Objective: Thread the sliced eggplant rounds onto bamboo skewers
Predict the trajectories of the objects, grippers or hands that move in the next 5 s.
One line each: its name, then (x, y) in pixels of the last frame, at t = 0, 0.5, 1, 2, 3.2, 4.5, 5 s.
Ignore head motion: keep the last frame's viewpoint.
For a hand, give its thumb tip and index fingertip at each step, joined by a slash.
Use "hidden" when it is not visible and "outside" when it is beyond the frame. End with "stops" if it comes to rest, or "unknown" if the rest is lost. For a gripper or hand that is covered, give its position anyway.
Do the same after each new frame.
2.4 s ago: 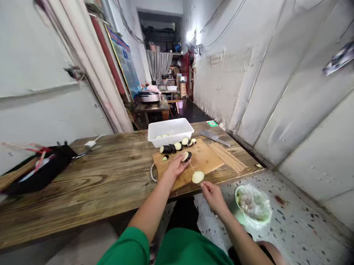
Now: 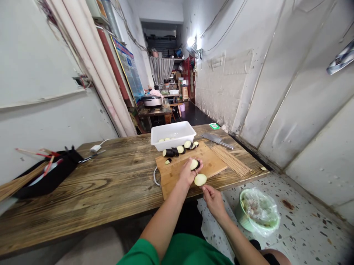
bamboo skewer: (198, 174) (200, 176) (201, 176) (205, 171) (207, 173) (206, 180) (203, 181)
eggplant round: (200, 180) (202, 182) (202, 179) (207, 174) (208, 177) (210, 186) (206, 187)
eggplant round: (194, 165) (198, 167) (199, 170) (201, 163) (204, 167) (204, 175) (200, 177)
eggplant round: (180, 149) (180, 149) (180, 149) (180, 149) (180, 149) (192, 158) (193, 157)
left hand: (192, 157)/(195, 159) (197, 159)/(198, 162) (198, 162)/(200, 165) (207, 168)/(210, 173) (201, 157)/(208, 161) (191, 155)/(190, 154) (192, 155)/(191, 154)
right hand: (203, 186)/(200, 193) (205, 189)/(200, 192) (205, 186)/(200, 189) (208, 184)/(202, 188) (212, 188)/(206, 191) (213, 196)/(209, 201) (211, 198)/(205, 201)

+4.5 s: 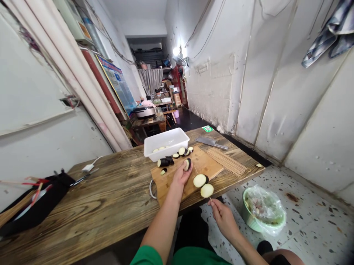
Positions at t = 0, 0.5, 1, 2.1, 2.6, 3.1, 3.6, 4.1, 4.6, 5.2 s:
bamboo skewer: (203, 185) (199, 187) (200, 188) (200, 187) (201, 187) (209, 181) (203, 184) (200, 187) stops
eggplant round: (207, 191) (204, 192) (204, 193) (205, 193) (205, 192) (212, 185) (207, 189) (203, 192) stops
eggplant round: (200, 180) (197, 183) (197, 183) (198, 183) (199, 182) (207, 175) (200, 179) (197, 182) stops
right hand: (211, 202)/(208, 207) (209, 203)/(205, 208) (208, 204)/(204, 208) (209, 204)/(205, 208) (210, 202)/(206, 207) (216, 196)/(213, 200) (211, 200)/(207, 205) (208, 202)/(204, 206) stops

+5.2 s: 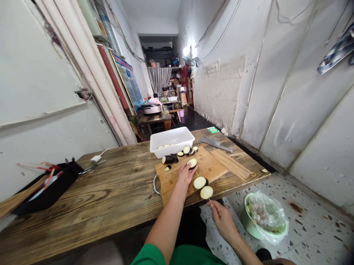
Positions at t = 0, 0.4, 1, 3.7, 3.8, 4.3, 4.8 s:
bamboo skewer: (202, 187) (203, 187) (202, 185) (212, 182) (208, 180) (202, 181) (201, 171)
eggplant round: (206, 192) (206, 193) (206, 191) (216, 189) (212, 187) (206, 188) (204, 177)
eggplant round: (200, 183) (200, 183) (200, 180) (210, 177) (206, 176) (200, 177) (200, 167)
eggplant round: (192, 163) (192, 164) (193, 164) (208, 167) (203, 166) (196, 168) (198, 159)
right hand: (210, 202)/(206, 206) (211, 202)/(205, 207) (210, 201)/(205, 204) (217, 200)/(210, 202) (216, 197)/(209, 200) (209, 197)/(204, 200) (205, 186)/(201, 192)

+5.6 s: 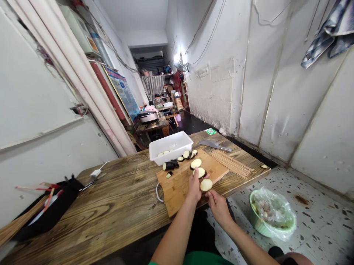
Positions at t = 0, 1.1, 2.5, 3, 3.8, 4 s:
bamboo skewer: (202, 178) (203, 186) (212, 183) stops
eggplant round: (206, 185) (208, 193) (216, 189) stops
eggplant round: (200, 173) (201, 182) (210, 179) stops
eggplant round: (196, 164) (195, 170) (207, 170) stops
eggplant round: (186, 154) (186, 154) (188, 154) (191, 155) (193, 169) (192, 168)
left hand: (198, 166)/(203, 171) (192, 163)/(198, 164) (191, 157)/(188, 153) (192, 160)/(190, 150) (193, 172)/(192, 164) (193, 172)/(192, 164)
right hand: (208, 192)/(205, 198) (211, 200)/(209, 207) (218, 195)/(215, 201) (217, 194)/(214, 201) (216, 195)/(215, 201) (217, 200)/(218, 208)

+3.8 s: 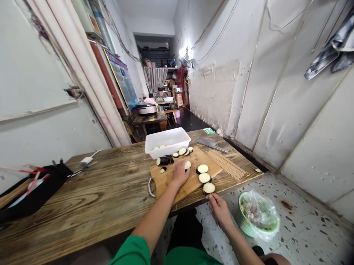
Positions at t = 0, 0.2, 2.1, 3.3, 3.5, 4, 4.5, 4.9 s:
bamboo skewer: (206, 182) (207, 183) (165, 145) hidden hidden hidden hidden hidden
eggplant round: (209, 188) (209, 187) (163, 146) stops
eggplant round: (205, 177) (205, 178) (168, 143) stops
eggplant round: (202, 169) (202, 169) (174, 143) stops
eggplant round: (188, 166) (187, 165) (186, 170) (181, 162) stops
left hand: (188, 169)/(187, 161) (188, 169)/(188, 161) (164, 136)/(164, 133) (180, 159)/(181, 157) stops
right hand: (209, 193)/(206, 199) (209, 198)/(209, 206) unknown

